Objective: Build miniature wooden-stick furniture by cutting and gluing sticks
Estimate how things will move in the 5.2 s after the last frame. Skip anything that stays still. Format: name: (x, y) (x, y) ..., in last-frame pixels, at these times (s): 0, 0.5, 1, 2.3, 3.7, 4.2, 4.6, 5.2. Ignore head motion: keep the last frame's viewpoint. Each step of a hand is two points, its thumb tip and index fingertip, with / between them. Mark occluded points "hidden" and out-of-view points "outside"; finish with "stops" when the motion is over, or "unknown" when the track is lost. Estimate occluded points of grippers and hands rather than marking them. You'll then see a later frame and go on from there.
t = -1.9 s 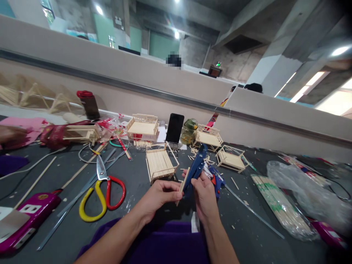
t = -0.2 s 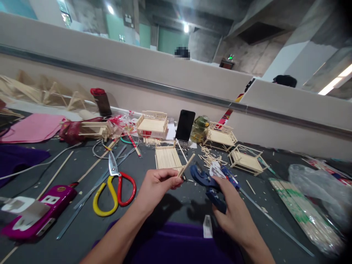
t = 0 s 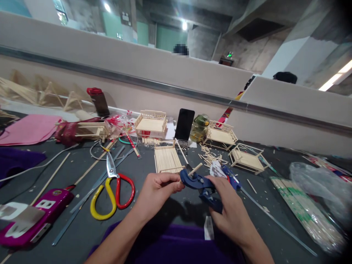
blue-handled cutter: (203, 188) (198, 191) (197, 191) (213, 194) (196, 200) (198, 193) (200, 181) (199, 187)
short wooden stick: (191, 172) (195, 179) (195, 182) (198, 186) (186, 175) (193, 184) (198, 187) (197, 187)
left hand: (185, 184)/(186, 184) (182, 187)/(185, 194) (182, 188)/(183, 194) (208, 187)/(202, 190) (190, 179)/(187, 183) (194, 188)/(192, 194) (205, 191)/(200, 196) (207, 192)/(199, 198)
right hand: (215, 204)/(204, 179) (215, 208)/(202, 180) (216, 207)/(204, 181) (212, 207)/(215, 211) (204, 191)/(201, 191) (203, 207)/(205, 211) (201, 190)/(204, 191) (198, 196)/(200, 204)

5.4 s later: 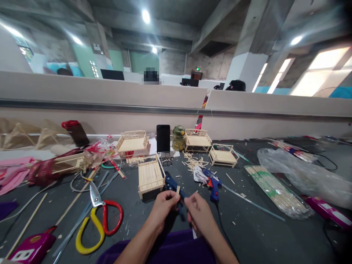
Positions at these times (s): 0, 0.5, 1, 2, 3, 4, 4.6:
unfinished miniature stick bench: (151, 176) (151, 176) (151, 176) (151, 176) (156, 169) stops
short wooden stick: (178, 191) (211, 182) (205, 190) (165, 190) (162, 184) (162, 180) (162, 181)
short wooden stick: hidden (182, 200) (150, 185) hidden hidden hidden hidden
left hand: (182, 194)/(179, 201) (187, 204)/(183, 210) (155, 187)/(154, 192) (146, 193)/(148, 179) (152, 177)/(149, 170) (156, 186)/(150, 171) (156, 188)/(150, 171)
right hand: (187, 195)/(190, 203) (215, 183)/(215, 187) (201, 187)/(202, 186) (166, 181)/(168, 185) (164, 179)/(167, 180) (161, 177)/(163, 182) (160, 177)/(161, 182)

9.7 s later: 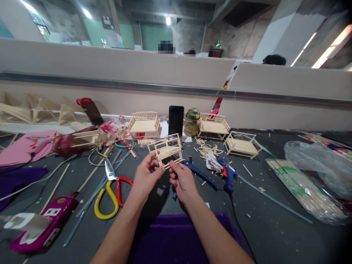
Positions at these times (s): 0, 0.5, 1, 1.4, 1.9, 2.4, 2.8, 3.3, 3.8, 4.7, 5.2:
unfinished miniature stick bench: (168, 151) (168, 151) (168, 151) (168, 151) (168, 151) (168, 151) (168, 152) (166, 155) (165, 158) (169, 153) (169, 153)
short wooden stick: (173, 164) (172, 164) (173, 164) (173, 164) (173, 164) (173, 164) (173, 165) (170, 170) (169, 174) (169, 166) (169, 165)
left hand: (167, 167)/(161, 153) (167, 167)/(161, 152) (167, 167)/(161, 153) (167, 167)/(161, 152) (166, 167)/(161, 152) (163, 160)/(161, 153) (166, 165)/(162, 154) (158, 172)/(159, 158) (153, 176)/(155, 156) (158, 161)/(157, 156) (161, 166)/(158, 153)
right hand: (170, 162)/(172, 167) (170, 162)/(171, 166) (170, 162)/(171, 166) (169, 162)/(171, 166) (169, 162)/(171, 167) (172, 162)/(173, 166) (177, 161)/(178, 166) (180, 165)/(180, 166) (182, 169)/(176, 170) (177, 166)/(178, 165) (176, 165)/(177, 167)

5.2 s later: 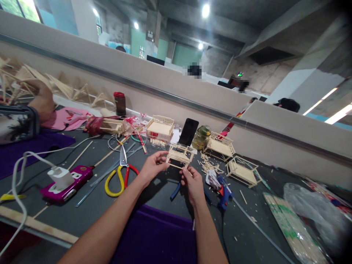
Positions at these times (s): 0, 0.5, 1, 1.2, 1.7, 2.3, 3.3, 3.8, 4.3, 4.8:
left hand: (171, 165)/(169, 154) (171, 165)/(169, 154) (170, 166)/(171, 154) (171, 172)/(171, 152) (170, 176)/(173, 154) (178, 169)/(173, 154) (179, 166)/(172, 153) stops
right hand: (183, 168)/(182, 170) (183, 168)/(182, 171) (185, 167)/(186, 170) (185, 167)/(186, 171) (187, 170)/(188, 170) (187, 170)/(187, 169) (189, 168)/(186, 169) (192, 177)/(188, 178) (189, 172)/(187, 174) (191, 173)/(187, 174)

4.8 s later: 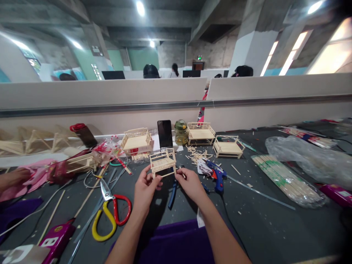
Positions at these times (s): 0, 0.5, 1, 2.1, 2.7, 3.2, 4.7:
blue hot glue gun: (218, 176) (218, 176) (218, 176) (218, 173) (226, 167) (215, 169) (214, 180)
short wooden stick: (167, 175) (168, 176) (168, 176) (177, 194) (177, 194) (177, 194) (171, 184)
right hand: (178, 175)/(175, 178) (176, 175)/(174, 175) (175, 174)/(174, 176) (213, 176)/(219, 184) (217, 170)/(220, 171) (217, 172)/(218, 176) (168, 184)/(172, 183)

